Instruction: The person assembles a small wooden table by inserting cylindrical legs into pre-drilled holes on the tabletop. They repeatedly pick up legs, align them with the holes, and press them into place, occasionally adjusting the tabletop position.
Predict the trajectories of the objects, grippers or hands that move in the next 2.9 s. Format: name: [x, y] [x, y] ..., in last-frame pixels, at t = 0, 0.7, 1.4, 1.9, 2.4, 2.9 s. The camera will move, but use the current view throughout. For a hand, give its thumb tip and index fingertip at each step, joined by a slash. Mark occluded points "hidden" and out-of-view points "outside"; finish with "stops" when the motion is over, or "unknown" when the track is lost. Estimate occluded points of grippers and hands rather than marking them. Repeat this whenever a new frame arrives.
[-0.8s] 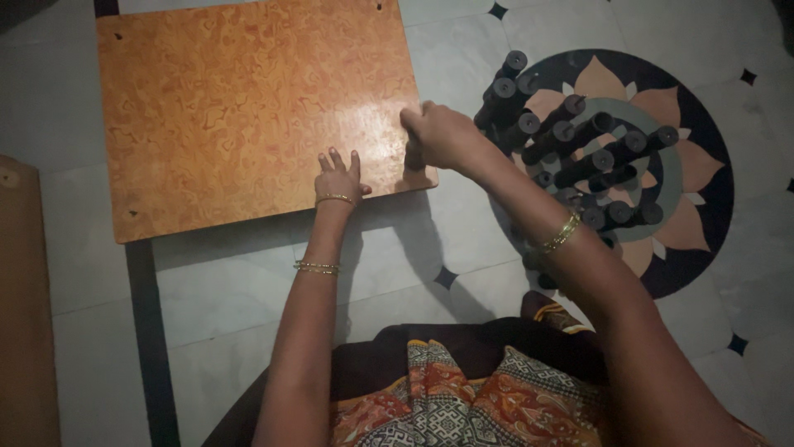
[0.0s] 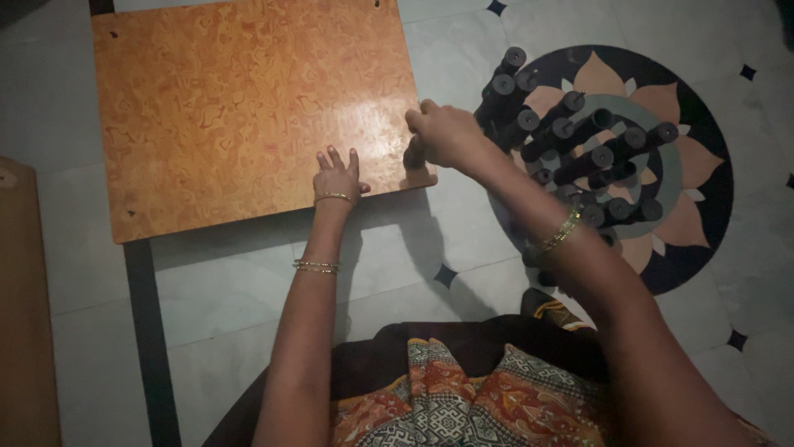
black cylindrical table leg: [417, 145] [412, 111] [437, 111] [521, 137] [522, 160] [521, 161]
left hand: [369, 188]/[353, 148] [388, 169]/[367, 135] [427, 139]/[425, 120] [406, 165]/[395, 138] [400, 180]/[393, 152] [401, 181]/[393, 151]
right hand: [415, 150]/[416, 124] [446, 94]/[435, 117] [433, 145]/[433, 89] [524, 130]/[530, 92] [526, 157]/[532, 135] [528, 157]/[532, 136]

